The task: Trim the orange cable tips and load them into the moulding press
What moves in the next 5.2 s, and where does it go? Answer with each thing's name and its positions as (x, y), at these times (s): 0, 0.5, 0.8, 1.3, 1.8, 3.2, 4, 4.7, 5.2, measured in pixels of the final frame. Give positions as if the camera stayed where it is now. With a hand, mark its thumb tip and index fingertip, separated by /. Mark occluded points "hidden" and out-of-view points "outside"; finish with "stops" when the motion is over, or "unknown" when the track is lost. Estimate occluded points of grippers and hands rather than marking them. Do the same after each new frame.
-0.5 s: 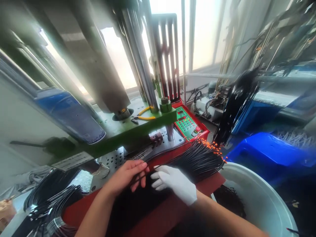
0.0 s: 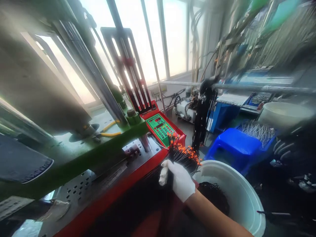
small bunch of black cables with orange tips: (170, 161) (150, 204) (129, 221) (120, 224) outside (98, 235) (122, 211) (127, 211) (113, 215)
metal fixture bar with pins: (108, 181) (108, 181) (108, 181) (108, 181) (108, 181) (116, 184) (123, 179) (118, 183) (117, 181)
right hand: (169, 161)/(164, 167) (144, 199)/(140, 208) (124, 230)/(120, 209) (118, 222)/(121, 188) outside (118, 193)/(122, 195) (123, 180)/(117, 175) (123, 187)/(118, 180) (120, 185)/(115, 179)

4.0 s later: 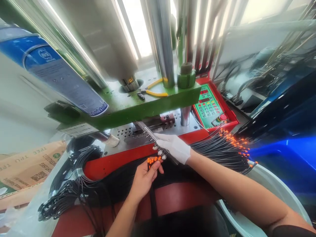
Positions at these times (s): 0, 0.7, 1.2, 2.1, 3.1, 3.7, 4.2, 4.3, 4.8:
small bunch of black cables with orange tips: (153, 166) (157, 167) (146, 166) (152, 165) (153, 164) (149, 164) stops
metal fixture bar with pins: (156, 140) (151, 141) (151, 140) (148, 142) (147, 144) (150, 144) (149, 143) (149, 143) (148, 146)
left hand: (159, 162)/(162, 165) (163, 164)/(163, 170) (151, 159)/(152, 163) (153, 160)/(155, 165) (155, 161)/(154, 163) (146, 158)/(148, 162) (146, 159)/(148, 165) (146, 159)/(148, 166) (149, 159)/(150, 165)
right hand: (157, 142)/(152, 135) (156, 147)/(151, 139) (155, 146)/(150, 138) (155, 150)/(149, 142) (155, 152)/(149, 143) (154, 160)/(151, 155) (153, 161)/(151, 156) stops

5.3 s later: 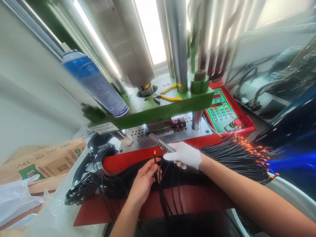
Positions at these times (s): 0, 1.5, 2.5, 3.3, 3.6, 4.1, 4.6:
small bunch of black cables with orange tips: (163, 166) (164, 165) (177, 167) (167, 159) (166, 159) (167, 160) (165, 158)
metal fixture bar with pins: (165, 145) (162, 147) (176, 151) (165, 145) (164, 145) (165, 147) (167, 143)
left hand: (159, 164)/(160, 160) (162, 161)/(163, 156) (126, 158)/(134, 156) (157, 154)/(160, 154) (158, 156)/(160, 156) (160, 155)/(161, 158) (161, 152)/(163, 155)
right hand: (166, 158)/(166, 157) (164, 161)/(161, 149) (170, 159)/(167, 154) (169, 160)/(161, 149) (168, 161)/(162, 150) (169, 161)/(163, 145) (170, 158)/(163, 144)

